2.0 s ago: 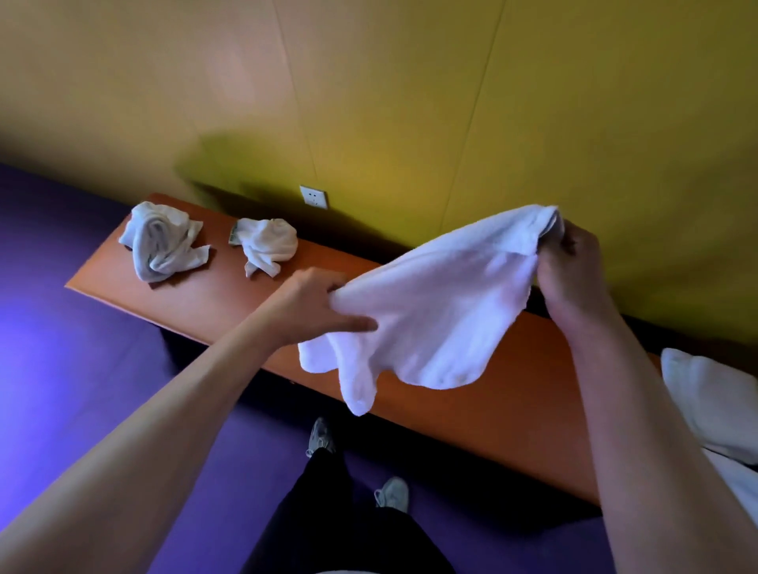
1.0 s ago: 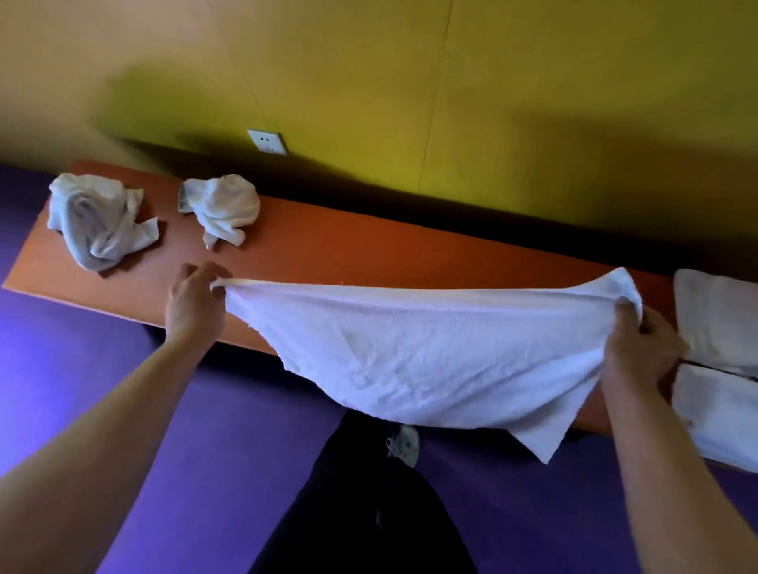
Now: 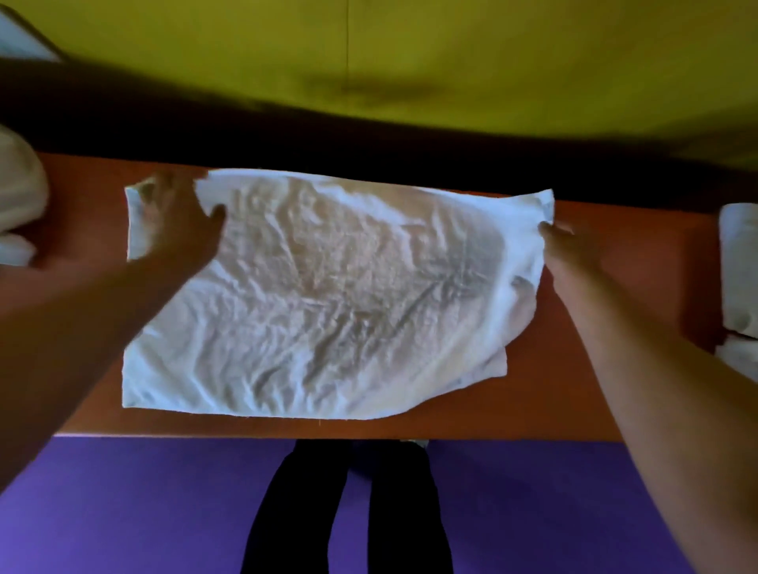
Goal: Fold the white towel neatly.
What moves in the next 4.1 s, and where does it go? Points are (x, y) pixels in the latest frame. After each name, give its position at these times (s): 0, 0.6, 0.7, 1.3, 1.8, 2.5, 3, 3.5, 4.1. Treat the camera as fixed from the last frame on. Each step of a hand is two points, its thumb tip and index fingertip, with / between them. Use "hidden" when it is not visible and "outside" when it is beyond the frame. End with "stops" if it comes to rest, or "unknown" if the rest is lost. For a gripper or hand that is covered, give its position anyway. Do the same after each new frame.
white towel: (338, 296) (334, 294) (334, 293) (337, 291) (336, 292) (287, 320) (195, 329) (227, 296) (240, 300)
left hand: (215, 206)/(195, 178) (482, 410)/(487, 379) (484, 400)/(483, 371) (459, 384)/(462, 358) (458, 368)/(462, 365) (337, 429)/(343, 455) (105, 414)/(129, 433) (116, 395)/(121, 412) (141, 417)/(137, 429)
right hand: (545, 226)/(542, 230) (527, 240)/(525, 235) (528, 235)/(526, 234) (536, 226)/(532, 225) (541, 233)/(539, 240) (390, 168)/(384, 187) (154, 162)/(157, 178) (258, 279)/(271, 268) (327, 383)/(341, 387)

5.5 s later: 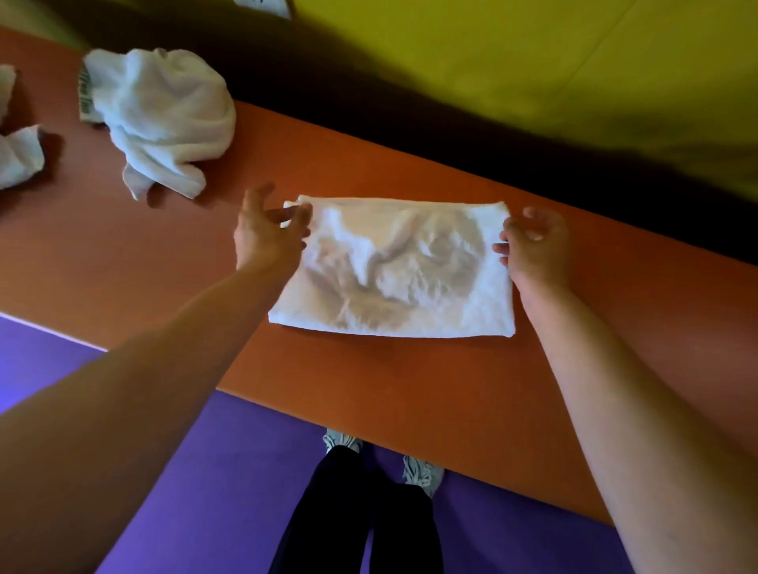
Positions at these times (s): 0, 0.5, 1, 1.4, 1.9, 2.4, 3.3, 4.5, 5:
white towel: (400, 269) (395, 266) (424, 272) (421, 269) (416, 355) (411, 338) (483, 385) outside outside
left hand: (303, 201)/(276, 188) (410, 350)/(417, 311) (392, 395)/(402, 352) (383, 393)/(397, 372) (356, 381)/(345, 405) (352, 333)/(337, 312) (475, 411)/(466, 386) outside outside
right hand: (512, 221)/(523, 212) (471, 271)/(464, 238) (454, 387)/(467, 344) (472, 397)/(468, 353) (484, 402)/(482, 388) (471, 320)/(481, 313) (607, 444)/(606, 440) outside outside

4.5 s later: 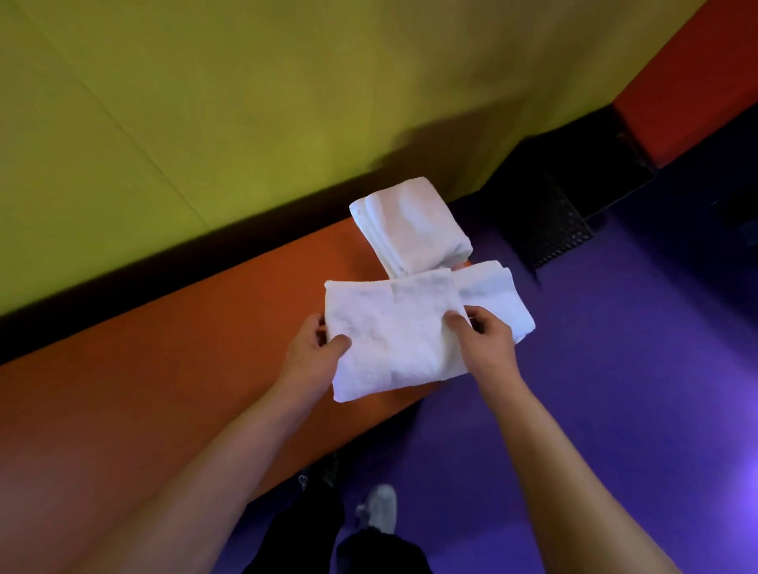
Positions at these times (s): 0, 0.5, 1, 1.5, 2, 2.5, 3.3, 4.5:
white towel: (394, 334) (467, 319) (460, 292) (425, 217) (410, 227) (419, 221) (419, 221) hidden
left hand: (344, 336)/(341, 319) (446, 331)/(437, 311) (448, 296)/(429, 283) (424, 250)/(409, 240) (415, 257)/(398, 262) (359, 284)/(343, 261) (6, 562)/outside outside
right hand: (453, 312)/(449, 313) (524, 287)/(521, 286) (519, 254)/(518, 253) (434, 167)/(434, 164) (431, 241)/(432, 219) (382, 251)/(375, 223) (62, 467)/(46, 439) outside

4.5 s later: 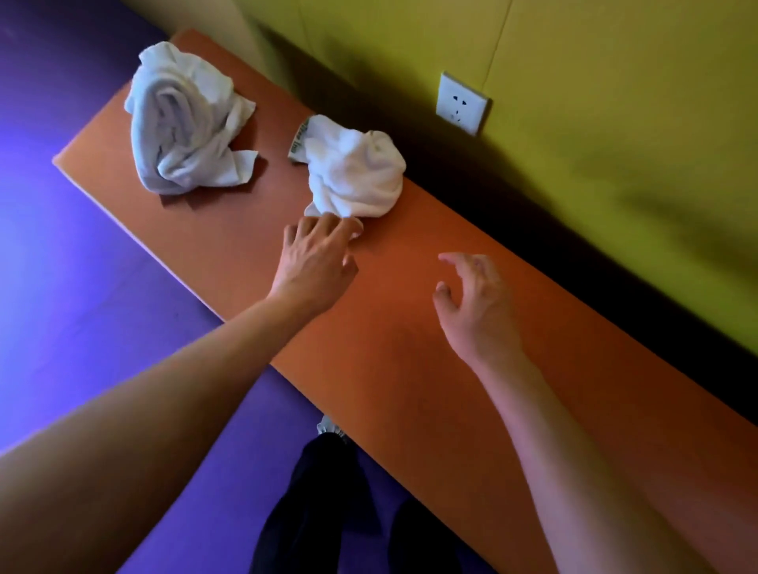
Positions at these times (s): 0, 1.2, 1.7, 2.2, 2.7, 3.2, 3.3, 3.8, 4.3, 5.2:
white towel with green-printed hem: (351, 172) (367, 322) (465, 470) outside outside (494, 440) (496, 425) (506, 390) (500, 388) (507, 388)
left hand: (345, 263)/(351, 232) (380, 317)/(379, 317) (331, 402)/(351, 380) outside/(240, 556) (181, 548)/outside (366, 278)/(381, 270) (386, 259)/(393, 250) (463, 271)/(458, 242) outside/(611, 558) outside
right hand: (441, 284)/(443, 257) (419, 335)/(422, 324) (614, 564)/(643, 573) outside outside outside outside (748, 451)/(757, 441) (726, 500)/(726, 474) (757, 472)/(755, 468)

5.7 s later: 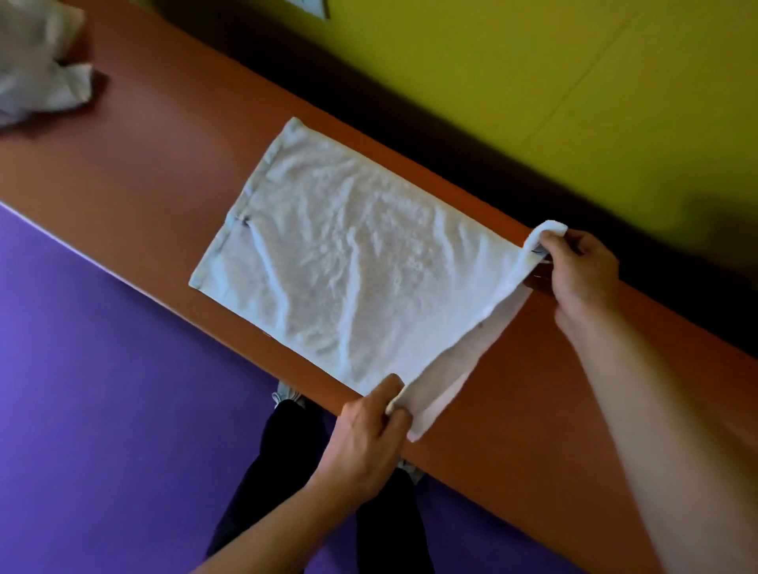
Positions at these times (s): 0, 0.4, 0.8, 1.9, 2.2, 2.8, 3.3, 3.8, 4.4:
white towel with green-printed hem: (373, 278) (293, 249) (285, 237) (298, 285) (287, 283) (313, 244) (317, 245) (277, 230) (256, 225)
left hand: (403, 405)/(397, 420) (226, 294)/(220, 326) (179, 259)/(185, 283) (174, 338)/(168, 334) (165, 318)/(174, 297) (245, 188)/(240, 171) (252, 263)/(261, 226) (224, 249)/(215, 221) (220, 228)/(213, 234)
right hand: (543, 232)/(544, 233) (359, 133)/(367, 136) (284, 109)/(295, 113) (348, 411)/(341, 416) (368, 383)/(369, 376) (402, 233)/(417, 226) (379, 285)/(410, 300) (314, 231)/(332, 225) (289, 230)/(302, 230)

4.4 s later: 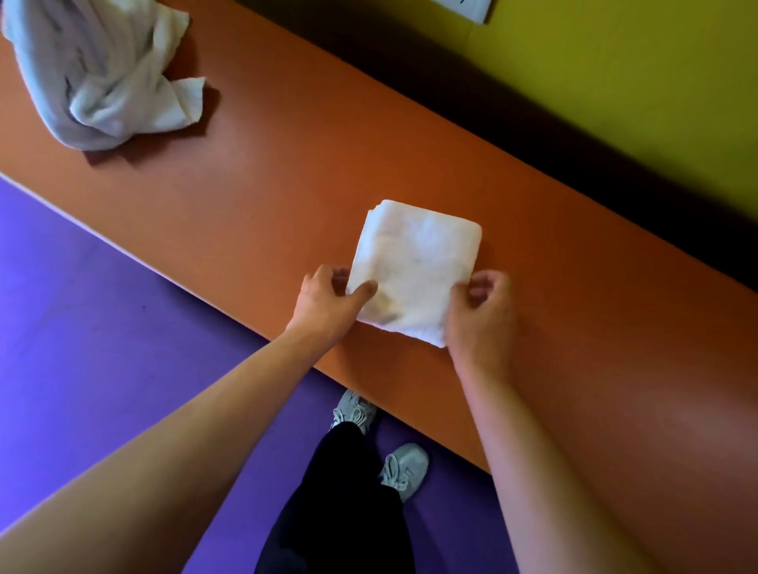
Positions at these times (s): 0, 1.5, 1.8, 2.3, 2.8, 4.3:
white towel with green-printed hem: (415, 270) outside outside outside outside hidden
left hand: (377, 276)/(354, 277) outside outside outside outside outside
right hand: (459, 279)/(469, 276) outside outside outside outside outside

